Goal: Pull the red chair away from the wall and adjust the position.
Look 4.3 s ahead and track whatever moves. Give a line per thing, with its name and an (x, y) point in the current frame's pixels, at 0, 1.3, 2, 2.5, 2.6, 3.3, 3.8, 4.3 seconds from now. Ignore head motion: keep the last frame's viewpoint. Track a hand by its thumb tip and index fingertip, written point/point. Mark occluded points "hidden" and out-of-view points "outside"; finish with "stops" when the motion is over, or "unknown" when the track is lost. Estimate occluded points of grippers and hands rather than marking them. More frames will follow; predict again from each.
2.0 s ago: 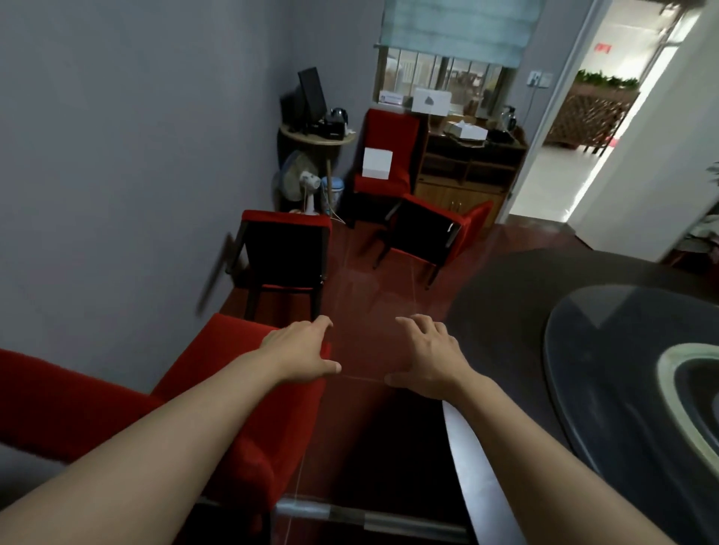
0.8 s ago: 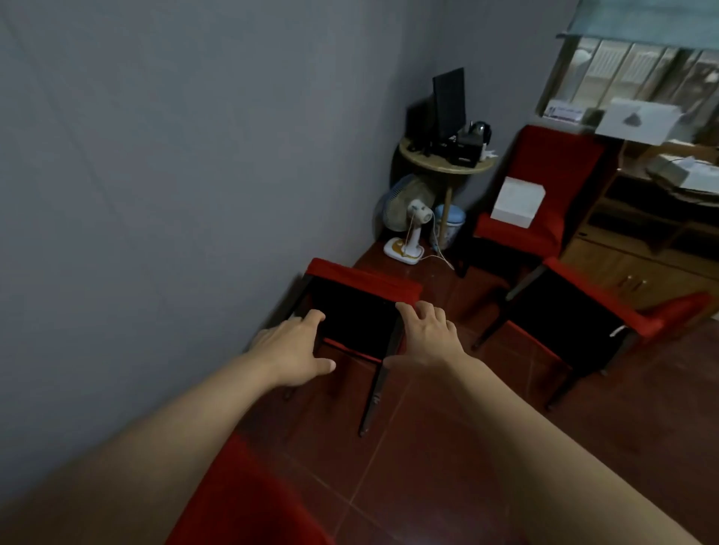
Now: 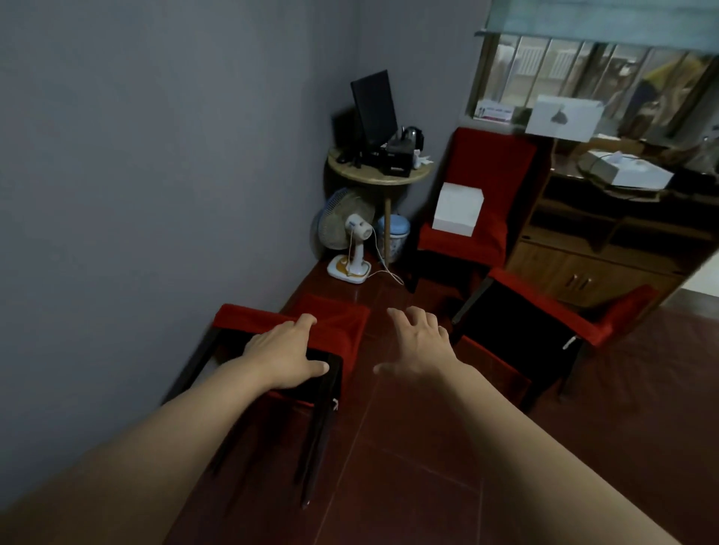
left hand: (331, 364)/(317, 314) (357, 214)/(337, 203) (342, 209)/(319, 209) (340, 209)/(318, 212) (347, 207)/(326, 212) (366, 234)/(350, 238) (363, 273)/(347, 274) (363, 302)/(347, 302)
right hand: (370, 366)/(390, 303) (370, 222)/(360, 199) (352, 211)/(329, 197) (349, 209)/(324, 201) (351, 208)/(326, 201) (365, 233)/(344, 230) (365, 269)/(347, 267) (364, 296)/(347, 295)

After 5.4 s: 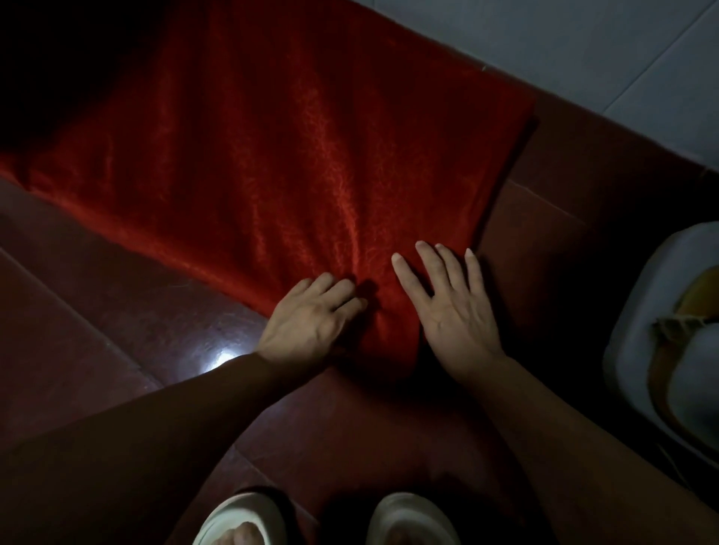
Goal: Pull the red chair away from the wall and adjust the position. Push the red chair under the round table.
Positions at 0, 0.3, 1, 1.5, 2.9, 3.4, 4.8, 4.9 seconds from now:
red covered dining chair: (191, 107) (193, 115) (177, 115) (186, 115) (160, 115) (76, 16) hidden hidden
left hand: (351, 333)/(358, 298) (346, 327)/(361, 320) (344, 334)/(358, 309) (323, 316)/(336, 276) (341, 312)/(343, 301) (266, 284)/(274, 250) unknown
right hand: (427, 304)/(403, 254) (419, 308)/(404, 305) (420, 368)/(413, 319) (367, 359)/(389, 291) (390, 329)/(385, 302) (368, 353)/(353, 277) unknown

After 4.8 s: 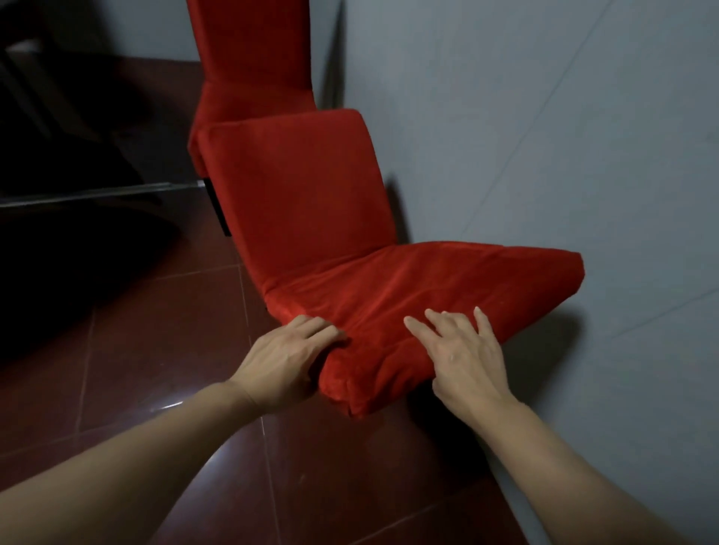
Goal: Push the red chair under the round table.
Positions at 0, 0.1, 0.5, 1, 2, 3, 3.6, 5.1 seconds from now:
red covered dining chair: (343, 264) (350, 254) (376, 243) (382, 256) (319, 474) (350, 240) (347, 245) (39, 351)
left hand: (321, 382)/(345, 339) (329, 380)/(352, 324) (388, 375)/(386, 310) (369, 349)/(385, 323) (242, 539)/(300, 467) (277, 230)/(271, 174) (272, 240)/(266, 183) unknown
right hand: (435, 355)/(405, 302) (437, 349)/(405, 295) (431, 349)/(407, 291) (468, 318)/(447, 311) (470, 507)/(434, 455) (414, 223)/(401, 183) (411, 227)/(404, 187) unknown

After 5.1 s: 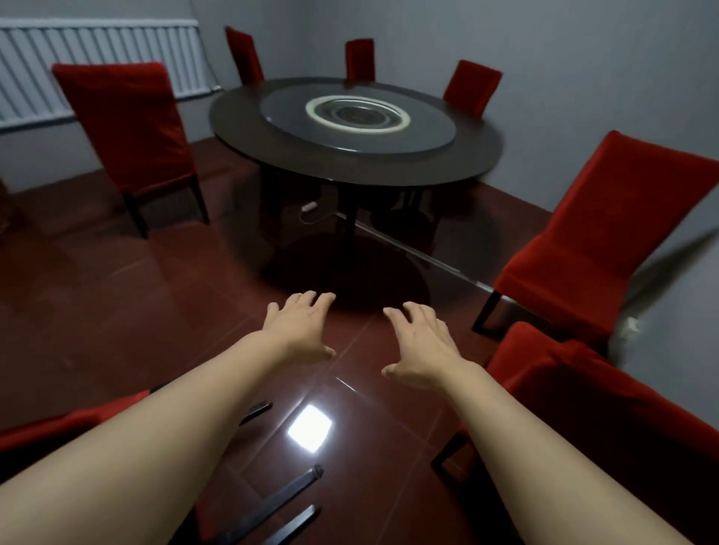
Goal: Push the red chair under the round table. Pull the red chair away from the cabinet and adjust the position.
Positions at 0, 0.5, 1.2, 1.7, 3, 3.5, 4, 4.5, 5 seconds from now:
red covered dining chair: (67, 433) (67, 433) (67, 433) (67, 433) (67, 433) (67, 433) (67, 433) (67, 433) outside
left hand: (337, 349)/(333, 287) (225, 345)/(199, 296) (229, 308)/(181, 282) (186, 235)/(142, 222) outside outside outside outside outside
right hand: (378, 367)/(385, 304) (279, 343)/(268, 290) (275, 287)/(243, 251) (220, 227)/(188, 202) outside outside outside outside outside

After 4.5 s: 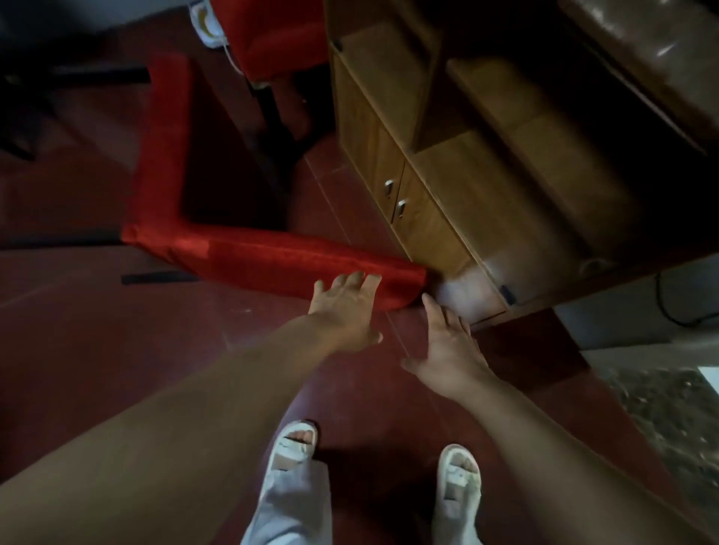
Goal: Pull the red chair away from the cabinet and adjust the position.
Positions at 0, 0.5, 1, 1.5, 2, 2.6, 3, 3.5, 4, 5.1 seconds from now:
red covered dining chair: (208, 236) (254, 260) (273, 261) (267, 267) (266, 261) (236, 249) (120, 218) outside outside outside
left hand: (383, 335)/(377, 267) (397, 308)/(405, 257) (395, 293)/(414, 256) (385, 292)/(399, 248) (385, 282)/(389, 253) (359, 281)/(360, 243) (246, 282)/(225, 234) outside outside outside
right hand: (395, 357)/(425, 287) (404, 322)/(431, 276) (397, 296)/(415, 269) (398, 295)/(433, 271) (401, 287)/(412, 269) (382, 285)/(378, 251) (275, 287)/(255, 227) (132, 316)/(137, 262) outside outside

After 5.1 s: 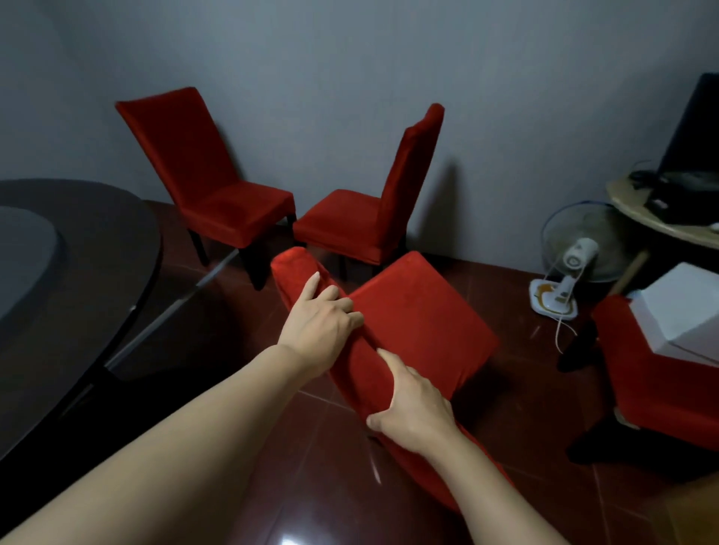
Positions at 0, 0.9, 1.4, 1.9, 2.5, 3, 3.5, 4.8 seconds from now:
red covered dining chair: (388, 343) (296, 272) (267, 270) (265, 264) (282, 265) (273, 285) (274, 282) (332, 308)
left hand: (347, 331)/(361, 318) (248, 264)/(266, 239) (228, 266)/(241, 242) (220, 272)/(237, 233) (246, 279)/(237, 244) (252, 297)/(236, 266) (245, 307)/(235, 268) (196, 492)/(134, 428)
right hand: (367, 413)/(379, 341) (277, 277)/(278, 252) (249, 275)/(258, 249) (255, 283)/(266, 252) (282, 285)/(262, 255) (293, 297)/(265, 270) (274, 304)/(256, 268) (232, 436)/(195, 365)

